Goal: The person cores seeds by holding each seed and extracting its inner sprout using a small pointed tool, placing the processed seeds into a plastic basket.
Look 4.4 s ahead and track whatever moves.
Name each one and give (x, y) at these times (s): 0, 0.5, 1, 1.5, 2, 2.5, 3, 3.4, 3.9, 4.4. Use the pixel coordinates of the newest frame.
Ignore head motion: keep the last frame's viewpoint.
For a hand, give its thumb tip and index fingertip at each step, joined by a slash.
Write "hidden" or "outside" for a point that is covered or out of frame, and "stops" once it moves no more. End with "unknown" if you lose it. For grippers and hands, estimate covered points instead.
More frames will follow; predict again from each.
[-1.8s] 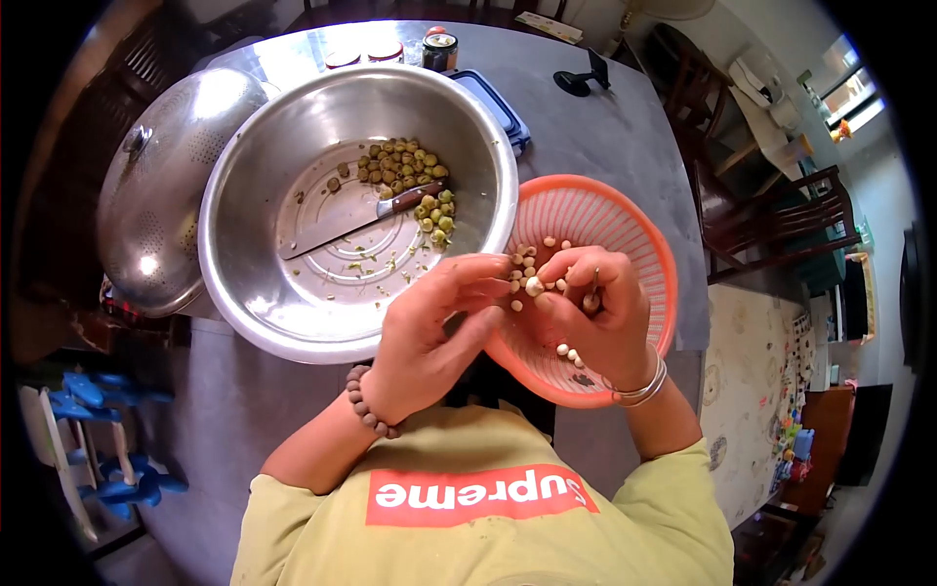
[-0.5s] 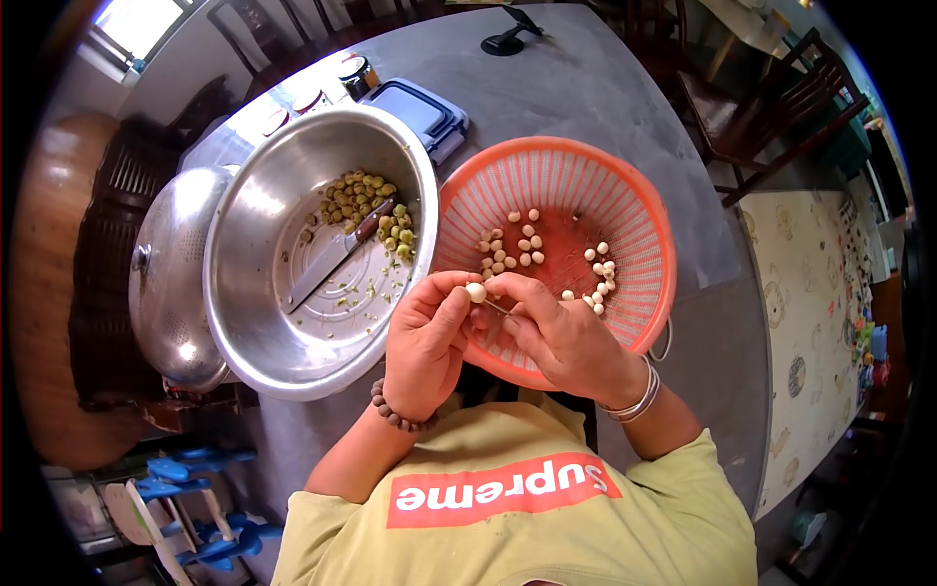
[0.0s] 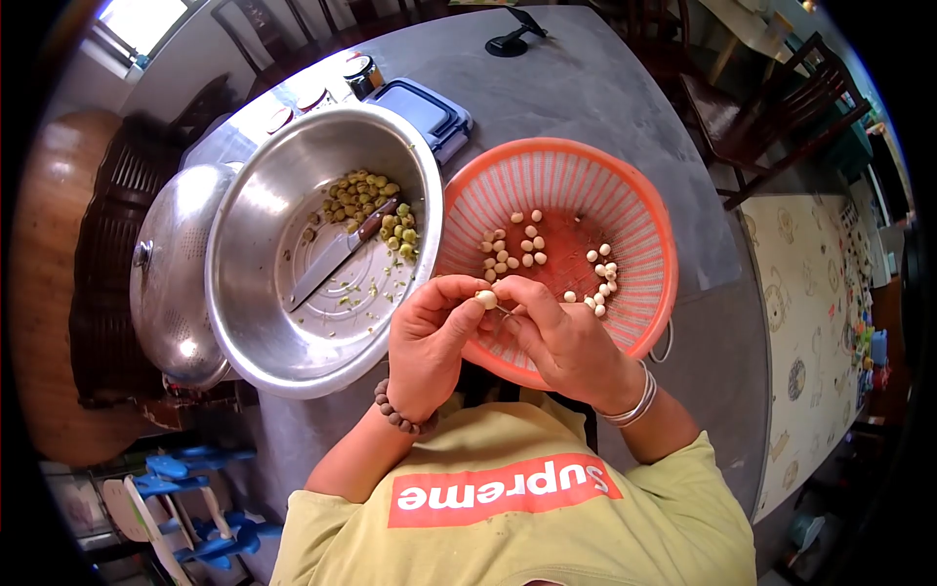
small pointed metal tool: (505, 311) (500, 315) (495, 316) (498, 318) (504, 314) (501, 325) (499, 333) (496, 330) (678, 291) (715, 322)
pale peeled lotus seed: (486, 299) (484, 305) (478, 305) (486, 309) (491, 305) (483, 310) (484, 317) (480, 314) (572, 296) (572, 296)
left hand: (472, 303)/(481, 286) (472, 310)/(478, 296) (464, 312)/(470, 294) (472, 317)/(479, 302) (478, 319)/(477, 292) (480, 325)/(456, 291) (488, 336)/(454, 293) (484, 332)/(453, 292) (506, 291)/(513, 273) (509, 245)/(516, 234)
right hand: (516, 323)/(504, 286) (507, 327)/(495, 293) (506, 332)/(492, 294) (491, 333)/(496, 300) (502, 328)/(494, 291) (505, 352)/(495, 302) (503, 352)/(486, 305) (499, 351)/(484, 301) (672, 307)/(667, 271) (710, 330)/(709, 307)

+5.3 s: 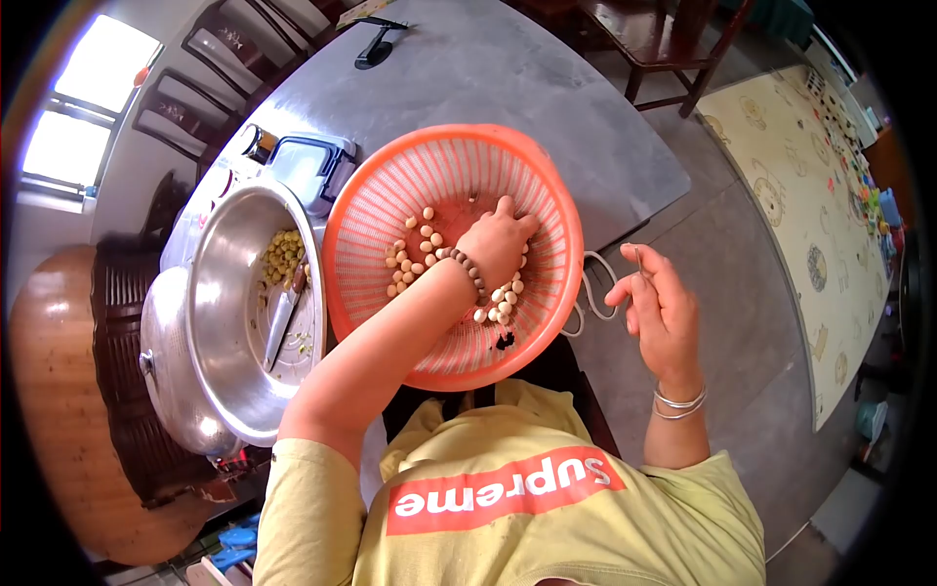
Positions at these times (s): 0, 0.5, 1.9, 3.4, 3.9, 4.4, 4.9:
small pointed metal tool: (641, 265) hidden (219, 403) (224, 329) (232, 330) (253, 335) (255, 342)
pale peeled lotus seed: hidden (513, 254) (214, 321) (219, 322) (228, 326) (244, 332) (246, 338)
handful of peeled lotus seeds: hidden hidden (225, 350) (229, 347) (235, 348) (248, 353) (250, 358)
left hand: (513, 249)/(522, 235) (515, 249)/(524, 246) (206, 328)/(214, 315) (212, 329)/(220, 315) (221, 330)/(229, 317) (238, 335)/(242, 325) (240, 340)/(244, 330)

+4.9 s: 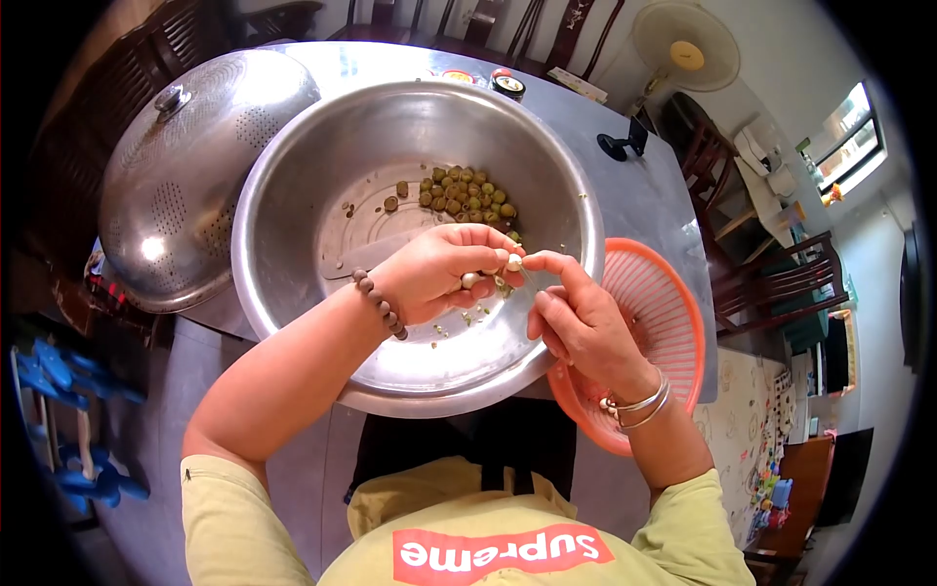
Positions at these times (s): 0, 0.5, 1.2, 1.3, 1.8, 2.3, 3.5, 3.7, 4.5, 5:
small pointed metal tool: (531, 280) (531, 281) (531, 282) (531, 284) (534, 285) (523, 274) (531, 257) (531, 256) (533, 266) (537, 266)
pale peeled lotus seed: (514, 262) (515, 260) (514, 264) (514, 265) (515, 264) (511, 253) (516, 235) (517, 235) (525, 248) (528, 251)
handful of peeled lotus seeds: (474, 278) (470, 282) hidden hidden hidden (478, 239) (469, 257) (472, 256) (487, 236) (488, 238)
left hand: (506, 256)/(515, 252) (510, 256)/(517, 253) (516, 264)/(514, 263) (517, 263)/(514, 265) (513, 264)/(511, 264) (510, 246)/(511, 247) (501, 219)/(516, 227) (505, 222)/(517, 228) (522, 250)/(519, 251) (523, 253)/(522, 252)
right hand: (543, 299)/(526, 269) (543, 301)/(526, 269) (539, 300)/(525, 273) (539, 301)/(524, 275) (537, 301)/(527, 271) (531, 290)/(516, 267) (541, 280)/(529, 248) (544, 280)/(531, 249) (541, 280)/(526, 255) (537, 282)/(531, 257)

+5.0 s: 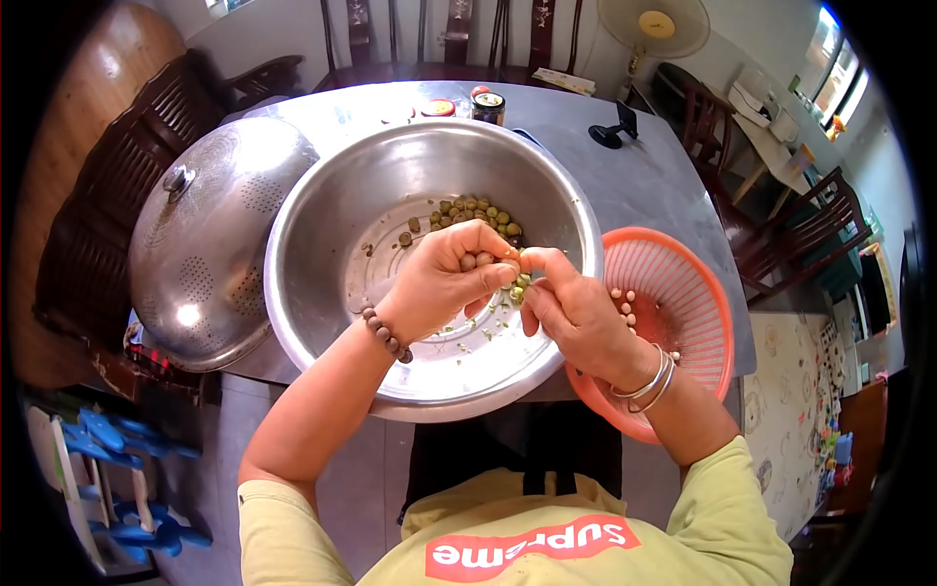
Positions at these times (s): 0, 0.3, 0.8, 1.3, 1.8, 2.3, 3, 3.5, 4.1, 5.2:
small pointed metal tool: (529, 277) (535, 273) (546, 265) (542, 261) (532, 269) (538, 272) (538, 274) (539, 274) (544, 275) (546, 279)
pale peeled lotus seed: (515, 265) (518, 267) (530, 260) (520, 253) (510, 247) (518, 248) (519, 252) (520, 251) (524, 258) (534, 268)
left hand: (510, 268)/(511, 267) (519, 274)/(516, 266) (522, 268)/(520, 248) (524, 259)/(524, 247) (513, 252)/(519, 241) (513, 254)/(523, 241) (511, 252)/(521, 247) (507, 243)/(520, 257) (521, 260)/(526, 255) (533, 271)/(535, 266)
right hand: (531, 292)/(522, 270) (525, 280)/(524, 269) (538, 277)/(533, 258) (531, 272)/(538, 257) (550, 293)/(529, 249) (555, 296)/(536, 245) (554, 299)/(536, 251) (552, 295)/(534, 255) (555, 298)/(542, 252) (549, 289)/(549, 263)

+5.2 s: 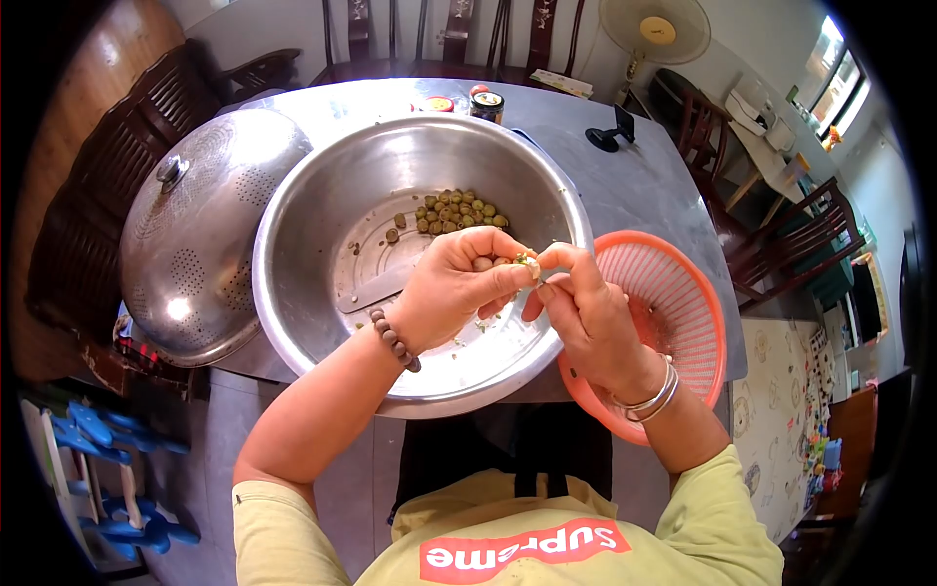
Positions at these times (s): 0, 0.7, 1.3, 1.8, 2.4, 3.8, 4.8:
small pointed metal tool: (542, 280) (551, 291) (545, 288) (540, 278) (544, 286) (565, 274) (578, 277)
pale peeled lotus seed: (530, 268) (531, 273) (528, 271) (521, 258) (524, 269) (559, 264) (572, 267)
left hand: (528, 271)/(531, 267) (525, 274)/(537, 266) (524, 277)/(533, 267) (521, 263)/(520, 261) (522, 280)/(521, 276) (522, 265)/(530, 262) outside
right hand: (544, 290)/(545, 263) (564, 310)/(549, 267) (551, 305)/(543, 266) (548, 296)/(539, 251) (554, 302)/(542, 260) (569, 280)/(559, 265) (581, 285)/(569, 267)

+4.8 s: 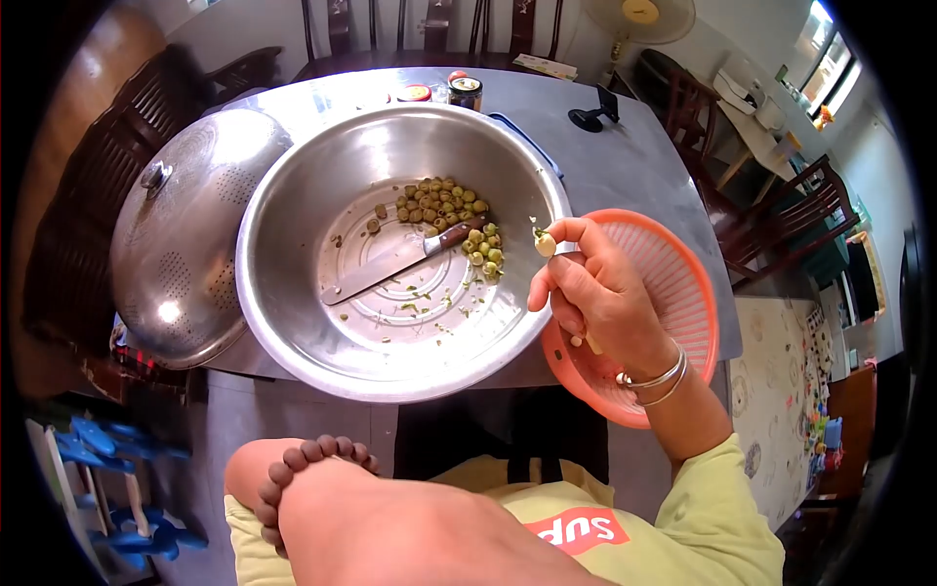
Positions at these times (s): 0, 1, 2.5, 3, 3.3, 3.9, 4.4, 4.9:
small pointed metal tool: (552, 255) (563, 265) (553, 266) (539, 263) (540, 262) (547, 276) stops
pale peeled lotus seed: (545, 245) (559, 252) (547, 253) (524, 248) (518, 241) (528, 260) stops
left hand: outside (518, 213)/(525, 224) (533, 264)/(533, 255) (523, 250)/(527, 250) (516, 239)/(527, 237) (531, 268)/(537, 253) (525, 277)/(527, 262) (526, 277)/(526, 265)
right hand: (555, 263)/(543, 245) (565, 273)/(555, 253) (560, 274)/(560, 248) (549, 278)/(536, 243) (560, 291)/(535, 238) (556, 290)/(544, 245) (564, 297)/(546, 253) (559, 297)/(543, 256)

